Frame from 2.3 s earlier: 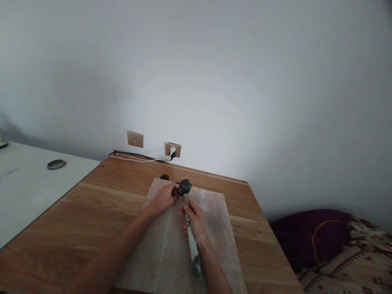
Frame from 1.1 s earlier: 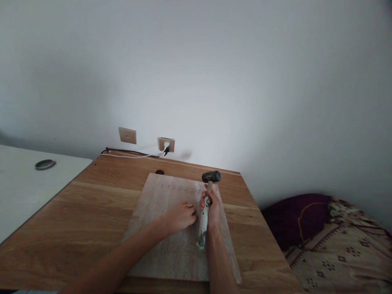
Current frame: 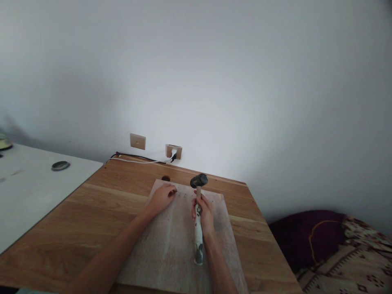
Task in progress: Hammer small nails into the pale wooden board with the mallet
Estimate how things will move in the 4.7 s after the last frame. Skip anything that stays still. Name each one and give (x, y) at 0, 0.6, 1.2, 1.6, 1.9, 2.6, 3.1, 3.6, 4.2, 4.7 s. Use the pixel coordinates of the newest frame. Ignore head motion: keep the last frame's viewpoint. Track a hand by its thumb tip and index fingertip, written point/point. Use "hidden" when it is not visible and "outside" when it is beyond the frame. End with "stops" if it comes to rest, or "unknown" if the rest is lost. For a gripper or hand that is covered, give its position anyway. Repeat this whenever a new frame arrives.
black-headed mallet with white handle: (198, 212) (183, 216) (181, 217) (208, 210) (216, 210) (204, 211) (191, 213) (185, 214) (184, 214) (181, 216)
left hand: (173, 194)/(175, 194) (172, 194)/(176, 183) (172, 193)/(175, 184) (190, 228)/(198, 217) (203, 251)/(204, 247) (187, 228)/(189, 232) (166, 190)/(170, 188) (167, 190)/(171, 190) (166, 191)/(170, 192) (167, 192)/(171, 188)
right hand: (196, 195)/(193, 192) (178, 200)/(177, 205) (177, 201)/(175, 204) (210, 196)/(206, 192) (221, 197)/(217, 192) (206, 196)/(202, 191) (190, 197)/(185, 192) (183, 199)/(178, 196) (181, 199)/(177, 196) (176, 201)/(175, 205)

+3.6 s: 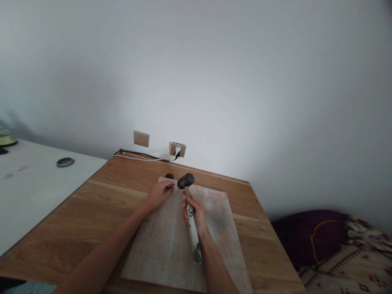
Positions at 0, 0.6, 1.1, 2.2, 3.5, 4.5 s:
black-headed mallet with white handle: (190, 212) (189, 213) (186, 214) (195, 228) (205, 237) (205, 237)
pale wooden board: (188, 231) (188, 231) (188, 231) (188, 231) (240, 241) (178, 226)
left hand: (172, 188)/(175, 188) (170, 189)/(174, 190) (171, 190)/(175, 186) (172, 189)/(174, 182) (214, 258)/(216, 240) (147, 227)/(147, 218)
right hand: (188, 197)/(183, 194) (187, 198)/(182, 194) (182, 199)/(180, 203) (201, 213)/(196, 213) (295, 278)/(298, 269) (229, 259)/(229, 251)

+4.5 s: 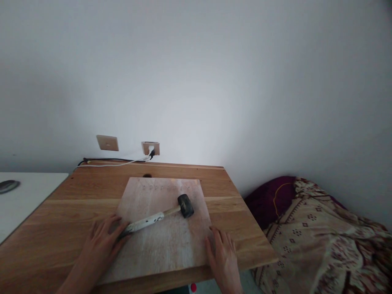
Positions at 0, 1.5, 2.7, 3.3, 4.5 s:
left hand: (126, 234)/(127, 225) (144, 176)/(144, 177) (155, 188)/(152, 190) (159, 186)/(155, 190) (153, 191)/(155, 192)
right hand: (208, 238)/(208, 231) (184, 177)/(184, 182) (182, 174)/(179, 181) (170, 176)/(170, 182) (150, 191)/(145, 192)

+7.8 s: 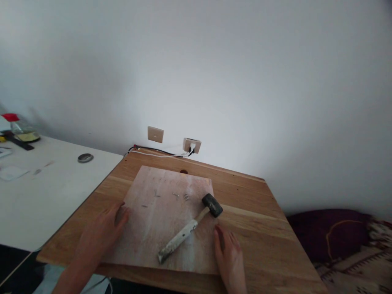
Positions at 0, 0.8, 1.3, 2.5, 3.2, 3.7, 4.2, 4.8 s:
black-headed mallet with white handle: (192, 225) (236, 252) (258, 265) (257, 251) (252, 243) (252, 249) (253, 249) (253, 245)
pale wooden board: (168, 216) (209, 237) stops
left hand: (127, 210)/(124, 207) (192, 229)/(202, 230) (189, 228)/(200, 235) (232, 205)/(236, 204) (231, 205)/(237, 197) (215, 220)/(219, 222) (223, 202)/(227, 203) (223, 202)/(229, 199)
right hand: (217, 234)/(214, 229) (243, 241)/(243, 251) (263, 246)/(254, 245) (251, 226)/(248, 232) (248, 220)/(240, 221) (248, 224)/(244, 233) (248, 224)/(243, 231) (249, 221)/(243, 227)

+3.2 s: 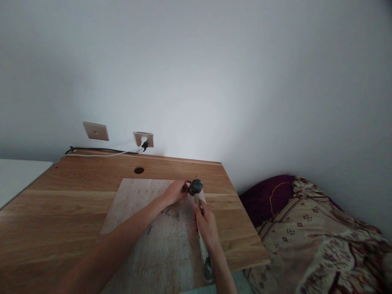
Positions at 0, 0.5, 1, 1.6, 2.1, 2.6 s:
black-headed mallet with white handle: (200, 224) (201, 229) (202, 229) (200, 226) (191, 223) hidden
left hand: (186, 194)/(192, 185) (168, 212)/(172, 214) (179, 193)/(183, 193) (179, 193)/(185, 189) (172, 198)/(178, 192) (163, 200)/(166, 202)
right hand: (195, 205)/(192, 207) (197, 208)/(196, 217) (197, 208)/(196, 215) (196, 205)/(194, 212) (186, 205)/(183, 208) unknown

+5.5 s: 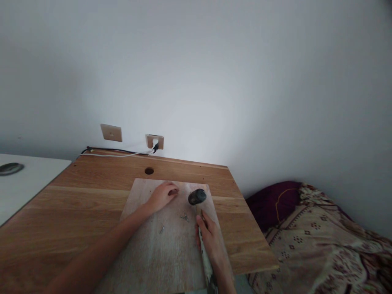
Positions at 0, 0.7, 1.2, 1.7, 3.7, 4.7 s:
black-headed mallet with white handle: (202, 234) (189, 221) (206, 234) hidden (205, 238) (193, 236)
left hand: (176, 193)/(178, 193) (171, 194)/(178, 184) (186, 213)/(187, 217) (168, 189)/(172, 189) (186, 221)/(189, 227) (157, 191)/(160, 196)
right hand: (196, 213)/(193, 221) (182, 205)/(179, 205) (200, 212)/(199, 220) unknown

